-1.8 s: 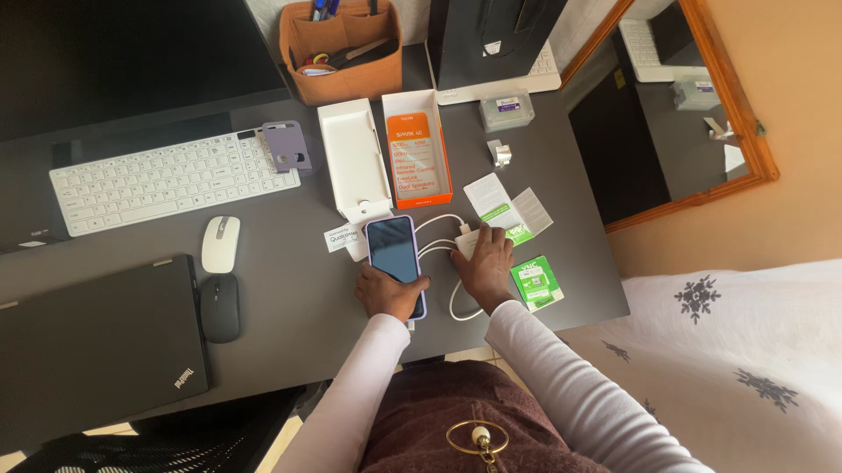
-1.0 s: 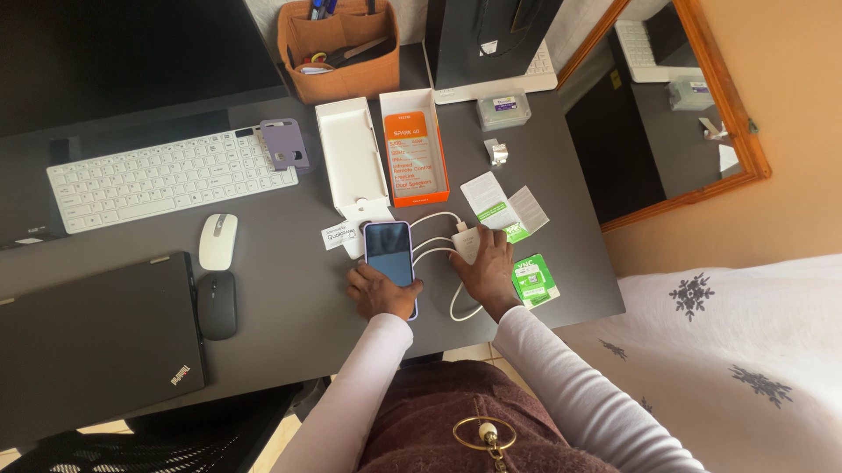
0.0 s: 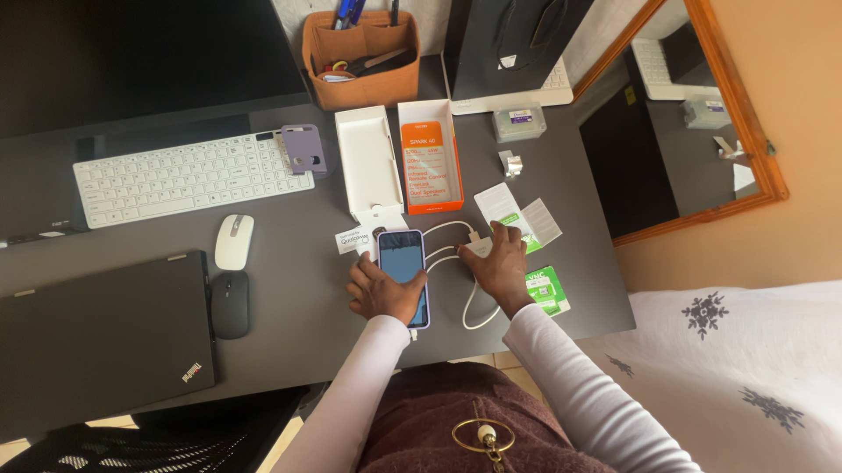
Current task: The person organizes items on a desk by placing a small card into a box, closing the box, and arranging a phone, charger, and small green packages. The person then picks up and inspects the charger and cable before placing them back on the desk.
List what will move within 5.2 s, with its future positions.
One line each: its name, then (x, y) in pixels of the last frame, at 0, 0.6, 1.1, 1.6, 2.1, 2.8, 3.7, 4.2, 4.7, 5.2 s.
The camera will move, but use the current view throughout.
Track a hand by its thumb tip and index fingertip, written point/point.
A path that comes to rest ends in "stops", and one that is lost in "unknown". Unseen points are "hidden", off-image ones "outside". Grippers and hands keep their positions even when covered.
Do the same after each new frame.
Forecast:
white charger with cable: (479, 248) (473, 236) hidden hidden hidden hidden (468, 236) stops
small white cards: (357, 242) (361, 243) (365, 237) (367, 238) (366, 239) (366, 245) (357, 254) (352, 257) (340, 257) (339, 204)
left hand: (424, 276)/(364, 255) (351, 250)/(346, 233) (374, 256)/(358, 226) (373, 257)/(357, 230) (372, 258)/(357, 231) (372, 263)/(351, 238) (357, 257)/(349, 255) (350, 260)/(343, 254) (332, 258)/(317, 252) (334, 214)/(330, 212)
right hand: (460, 251)/(497, 222) (456, 228)/(472, 205) (456, 223)/(465, 199) (464, 220)/(477, 201) (466, 225)/(479, 204) (466, 228)/(479, 207) (454, 234)/(464, 212) (450, 234)/(462, 212) stops

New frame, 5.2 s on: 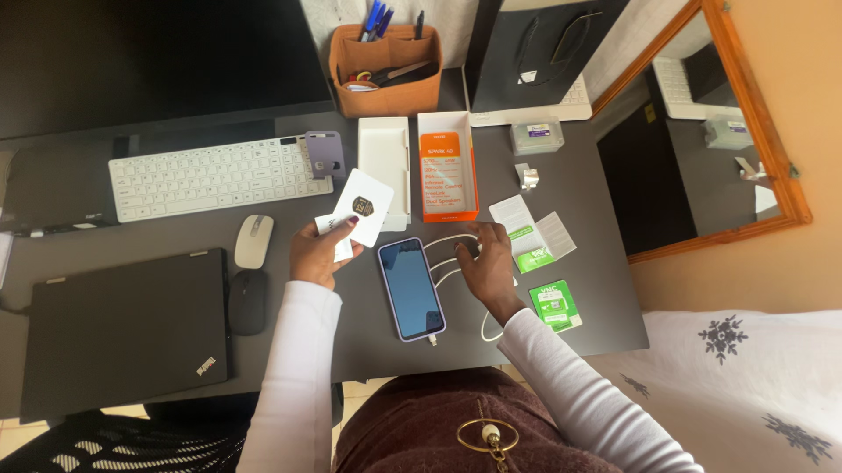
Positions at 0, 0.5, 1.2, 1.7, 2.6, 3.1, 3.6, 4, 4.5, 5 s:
white charger with cable: (479, 250) (485, 244) hidden hidden (492, 262) stops
small white cards: (358, 212) (368, 179) (382, 166) (382, 164) (391, 176) stops
orange phone box lid: (447, 167) (447, 167) (447, 167) (447, 167) (450, 168) (458, 171) (428, 148) (393, 160) (398, 165) (403, 170)
printed plastic phone sleeve: (445, 172) (445, 172) (445, 172) (445, 172) (445, 172) (445, 172) (426, 156) (397, 172) (409, 163) (418, 159)
left hand: (352, 221)/(348, 219) (369, 178)/(362, 185) (378, 198)/(354, 176) (386, 195)/(372, 181) (371, 200)/(369, 180) (370, 223)/(374, 188) (406, 172)/(409, 163) (362, 174)/(395, 161) (384, 196)/(398, 174) (393, 202)/(406, 185)
right hand: (460, 247)/(471, 225) (463, 241)/(474, 219) (460, 227)/(470, 205) (464, 225)/(472, 203) (464, 228)/(470, 214) (472, 218)/(481, 210) (461, 221)/(469, 208) (447, 220)/(447, 215) (420, 221)/(433, 192) (414, 222)/(419, 197)

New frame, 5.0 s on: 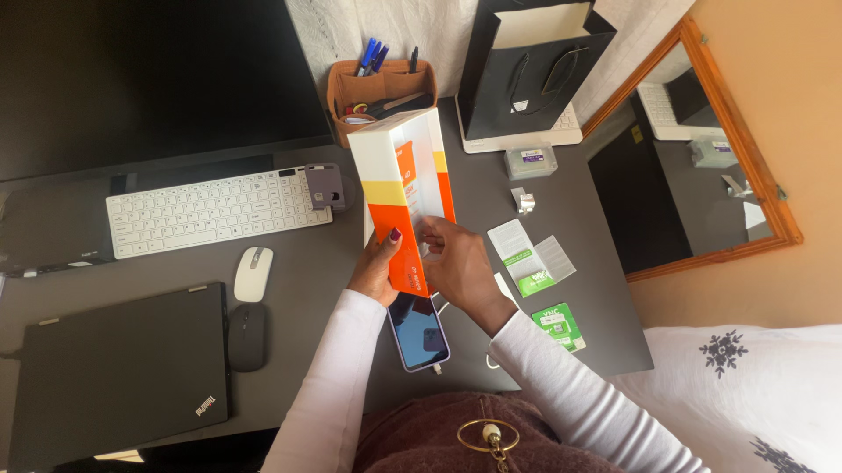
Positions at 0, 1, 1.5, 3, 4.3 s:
white phone box tray: (379, 200) (379, 200) (379, 200) (379, 200) (399, 212)
orange phone box lid: (401, 200) (330, 200) (306, 203) (299, 209) (364, 193)
printed plastic phone sleeve: (416, 191) (430, 173) (417, 181) (384, 211) (399, 212)
left hand: (392, 235)/(405, 214) (313, 221)/(335, 204) (289, 229)/(324, 211) (288, 240)/(302, 220) (358, 222)/(356, 209)
right hand: (414, 254)/(419, 229) (445, 208)/(446, 204) (431, 200)/(431, 184) (409, 254)/(394, 231) (418, 266)/(423, 247)

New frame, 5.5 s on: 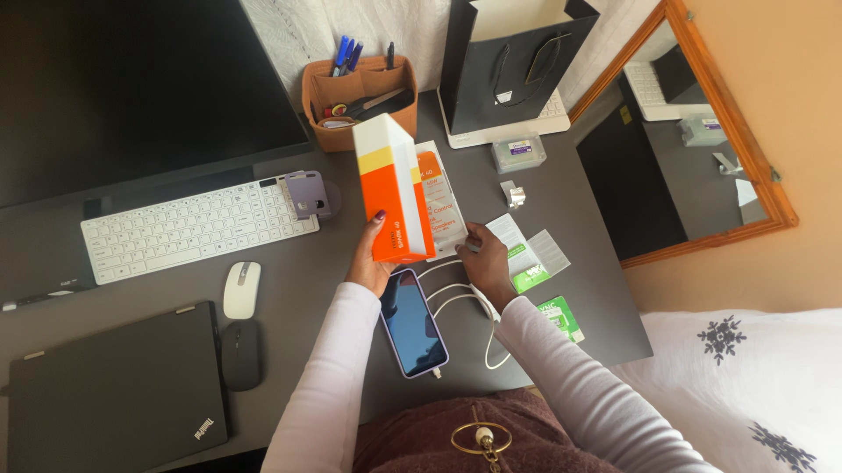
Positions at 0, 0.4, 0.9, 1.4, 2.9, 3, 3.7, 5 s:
white phone box tray: (438, 200) (427, 201) (427, 200) (426, 201) (427, 195) (427, 194) (424, 190) (428, 185)
orange phone box lid: (393, 189) (367, 207) (371, 208) (356, 210) stops
left hand: (375, 219)/(391, 209) (335, 228)/(362, 222) (341, 225)/(360, 222) (356, 230)/(328, 226) (430, 256)/(430, 197) (431, 253)/(430, 198) (425, 242)/(430, 201) (422, 233)/(429, 196)
right hand: (459, 247)/(466, 224) (457, 248)/(465, 226) (460, 247)/(468, 228) (463, 251)/(467, 237) (456, 250)/(458, 218) (456, 247)/(460, 216) (457, 236)/(461, 214) (453, 229)/(459, 206)

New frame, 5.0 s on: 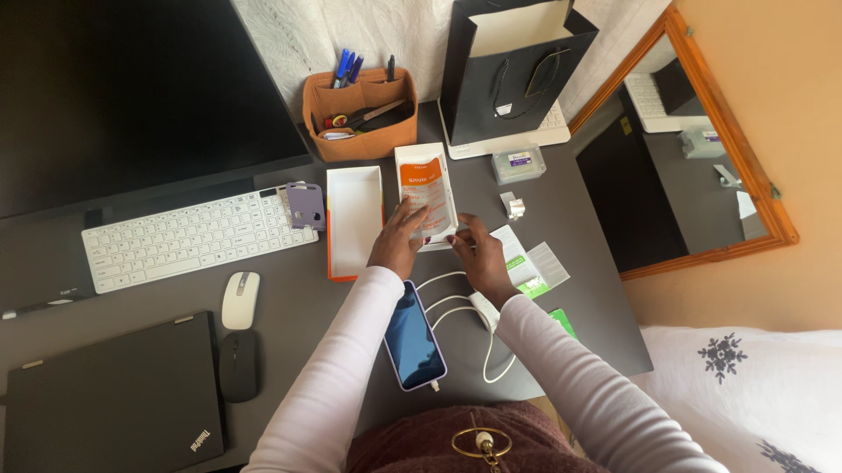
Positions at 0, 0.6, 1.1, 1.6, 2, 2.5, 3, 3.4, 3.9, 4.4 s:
white phone box tray: (426, 196) (427, 195) (429, 197) (432, 211) (432, 217) stops
printed plastic phone sleeve: (426, 198) (427, 197) (429, 197) (432, 210) (432, 217) stops
left hand: (420, 243)/(427, 206) (426, 247)/(425, 204) (435, 250)/(416, 201) (432, 260)/(417, 223) (430, 269)/(416, 231) (427, 272)/(415, 233) (428, 272)/(415, 235) (427, 271)/(413, 232) (393, 254)/(377, 228) (387, 255)/(375, 253)
right hand: (451, 239)/(457, 216) (447, 242)/(456, 221) (462, 231)/(460, 228) (469, 245)/(469, 243) (463, 251)/(467, 253) (464, 252)/(465, 248) (461, 256)/(467, 246) (459, 252)/(468, 235) (453, 244)/(455, 222) (455, 240)/(465, 216)

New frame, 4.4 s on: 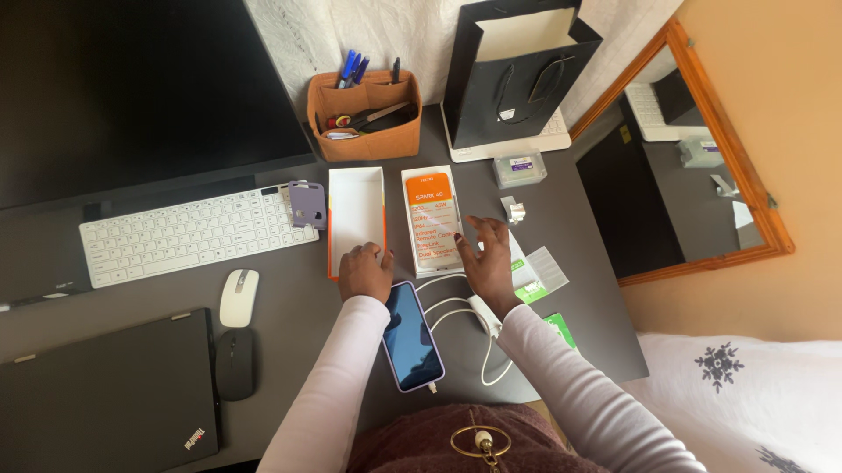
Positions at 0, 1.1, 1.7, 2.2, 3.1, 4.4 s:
orange phone box lid: (357, 221) (378, 191) (440, 157) (445, 167) (444, 200) (437, 214)
left hand: (389, 252)/(378, 251) (388, 225)/(385, 228) (394, 214)/(405, 211) (393, 221)/(405, 215) (433, 228)/(418, 232) (426, 243)/(427, 243)
right hand: (458, 238)/(468, 216) (459, 238)/(466, 221) (473, 213)/(464, 207) (484, 211)/(465, 211) (474, 223)/(474, 218) (466, 233)/(469, 224)

